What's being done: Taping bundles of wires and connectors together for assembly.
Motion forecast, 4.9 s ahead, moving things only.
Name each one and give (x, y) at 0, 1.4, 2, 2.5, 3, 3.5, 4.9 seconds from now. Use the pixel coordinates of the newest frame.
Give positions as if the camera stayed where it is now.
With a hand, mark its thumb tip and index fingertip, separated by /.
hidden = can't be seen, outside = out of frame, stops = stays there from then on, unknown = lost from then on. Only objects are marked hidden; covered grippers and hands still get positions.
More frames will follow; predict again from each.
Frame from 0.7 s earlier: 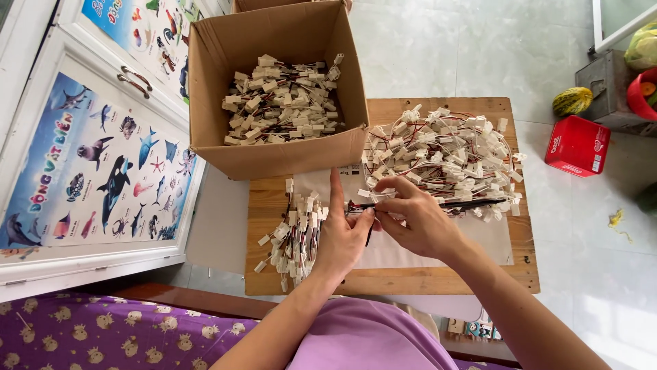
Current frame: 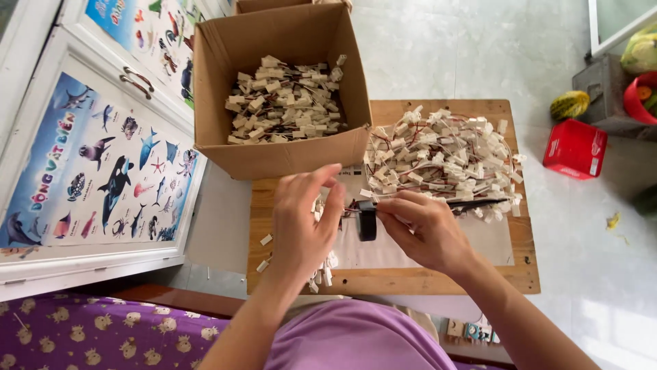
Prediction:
black electrical tape roll: (368, 223) (371, 210) (354, 257) (337, 203) (309, 199) (287, 195) (368, 229)
red and black wire bundle with white connectors: (357, 209) (358, 216) (366, 218) (355, 229) (334, 222) hidden hidden
left hand: (343, 187)/(337, 163) (374, 241)/(358, 192) (361, 234)/(362, 248) (345, 212)/(340, 187) (337, 201)/(320, 188) (314, 195)/(292, 184) (368, 221)/(325, 175)
right hand: (382, 215)/(378, 208) (390, 227)/(383, 230) (370, 235)/(369, 230) (362, 241)/(351, 235) (339, 239)/(331, 233) (401, 172)/(398, 167) (381, 216)/(377, 214)

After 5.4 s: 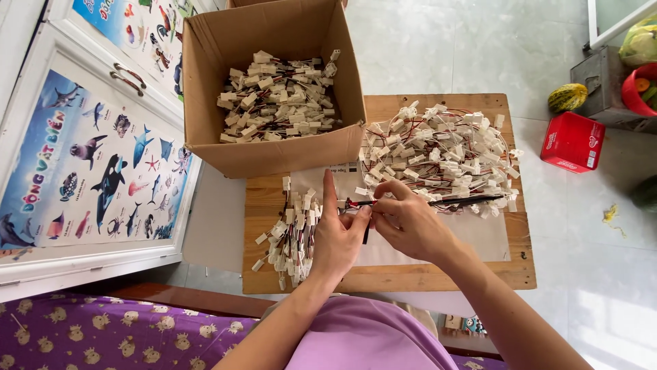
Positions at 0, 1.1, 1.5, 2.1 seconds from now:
black electrical tape roll: (366, 229) (357, 220) (375, 197) (372, 243)
red and black wire bundle with white connectors: (358, 207) (367, 212) (370, 214) (347, 224)
left hand: (366, 211)/(322, 172) (369, 200)/(350, 155) (369, 212)/(353, 156) (336, 234)/(366, 211)
right hand: (376, 219)/(372, 216) (373, 228)/(368, 218) (375, 232)/(371, 225) (375, 237)/(364, 237)

